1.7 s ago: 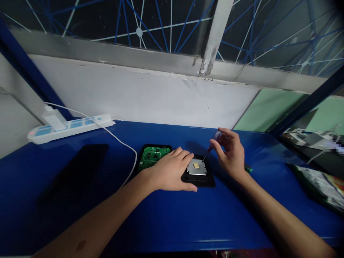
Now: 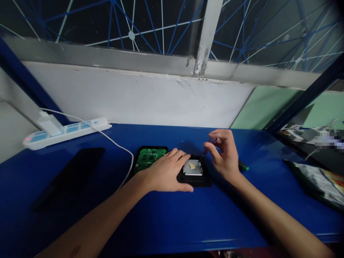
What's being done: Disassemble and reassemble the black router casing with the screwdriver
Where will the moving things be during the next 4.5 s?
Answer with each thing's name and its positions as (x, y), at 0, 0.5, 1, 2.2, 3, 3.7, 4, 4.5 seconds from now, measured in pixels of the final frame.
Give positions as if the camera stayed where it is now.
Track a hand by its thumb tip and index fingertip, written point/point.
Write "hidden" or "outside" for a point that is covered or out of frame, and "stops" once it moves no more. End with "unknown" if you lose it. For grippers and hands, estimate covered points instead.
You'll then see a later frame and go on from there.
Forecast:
right hand: (206, 143)/(209, 136) (213, 141)/(207, 133) (209, 141)/(207, 135) (205, 143)/(207, 131) (211, 143)/(209, 135) (216, 142)/(210, 137) (209, 142)/(209, 136) (212, 143)/(208, 137)

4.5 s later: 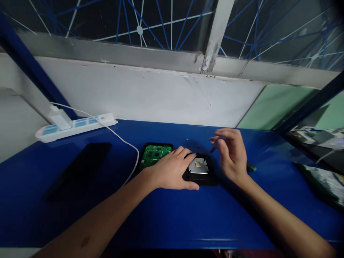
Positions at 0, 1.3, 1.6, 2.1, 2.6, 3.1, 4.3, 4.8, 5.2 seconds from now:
small screwdriver with translucent purple-red handle: (213, 149) (214, 148) (213, 150) (212, 150) (214, 150) (214, 150) (210, 142) (220, 147) (215, 157)
left hand: (200, 190)/(198, 156) (200, 189)/(197, 156) (200, 190)/(197, 156) (200, 189)/(198, 156) (200, 190)/(198, 156) (200, 190)/(198, 156) (205, 189)/(199, 155) (201, 171)/(195, 151) (203, 195)/(201, 157)
right hand: (220, 141)/(216, 135) (220, 140)/(218, 133) (219, 141)/(217, 138) (218, 141)/(216, 135) (218, 139)/(220, 137) (218, 138)/(221, 137) (214, 140)/(216, 132) (222, 138)/(229, 127) (216, 144)/(217, 135)

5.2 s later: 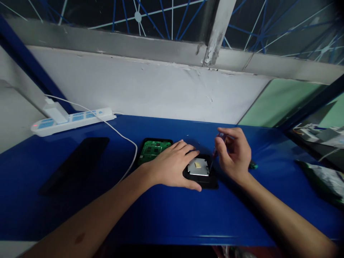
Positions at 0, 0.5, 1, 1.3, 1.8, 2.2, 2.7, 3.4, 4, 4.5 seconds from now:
small screwdriver with translucent purple-red handle: (216, 153) (213, 155) (214, 154) (218, 159) (218, 158) (220, 159) (217, 158) stops
right hand: (217, 140)/(218, 130) (215, 141)/(216, 132) (221, 142)/(217, 134) (225, 147)/(226, 141) (220, 147)/(222, 142) (228, 150)/(219, 144) (228, 149)/(220, 139) (219, 150)/(219, 141) (223, 151)/(221, 139) (219, 152)/(218, 144)

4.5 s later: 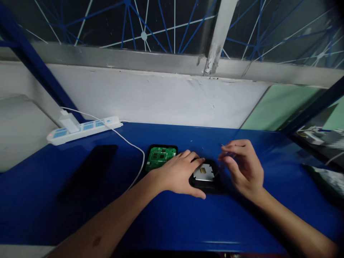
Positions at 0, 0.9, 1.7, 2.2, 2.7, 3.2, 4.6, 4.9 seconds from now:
right hand: (224, 158)/(222, 149) (228, 155)/(224, 146) (225, 156)/(225, 152) (226, 156)/(225, 152) (235, 157)/(227, 150) (228, 155)/(228, 148) (223, 157)/(229, 152) (236, 154)/(227, 146)

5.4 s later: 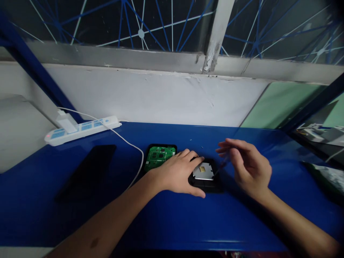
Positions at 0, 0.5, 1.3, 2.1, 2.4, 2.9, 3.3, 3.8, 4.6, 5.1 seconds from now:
small screwdriver with translucent purple-red handle: (224, 163) (223, 163) (225, 158) (214, 144) (215, 143) (218, 148) (204, 148) (203, 152) stops
left hand: (206, 199)/(206, 160) (206, 199)/(206, 160) (206, 200)/(206, 160) (202, 164)/(200, 152) (201, 162)/(197, 149) (201, 175)/(194, 157) (198, 203)/(197, 163) stops
right hand: (232, 152)/(227, 141) (229, 153)/(227, 145) (240, 150)/(237, 138) (225, 143)/(228, 140) (229, 142)/(232, 138) (222, 137)/(226, 129) (200, 140)/(204, 132) (200, 143)/(204, 136) stops

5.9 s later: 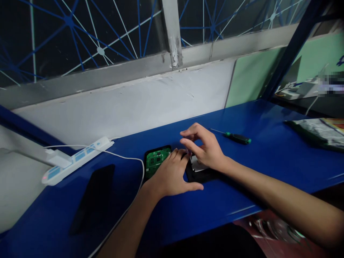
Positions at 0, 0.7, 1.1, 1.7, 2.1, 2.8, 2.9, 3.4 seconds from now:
right hand: (183, 142)/(181, 138) (179, 147)/(182, 140) (185, 146)/(178, 144) (186, 141)/(179, 136) (180, 147)/(179, 140) stops

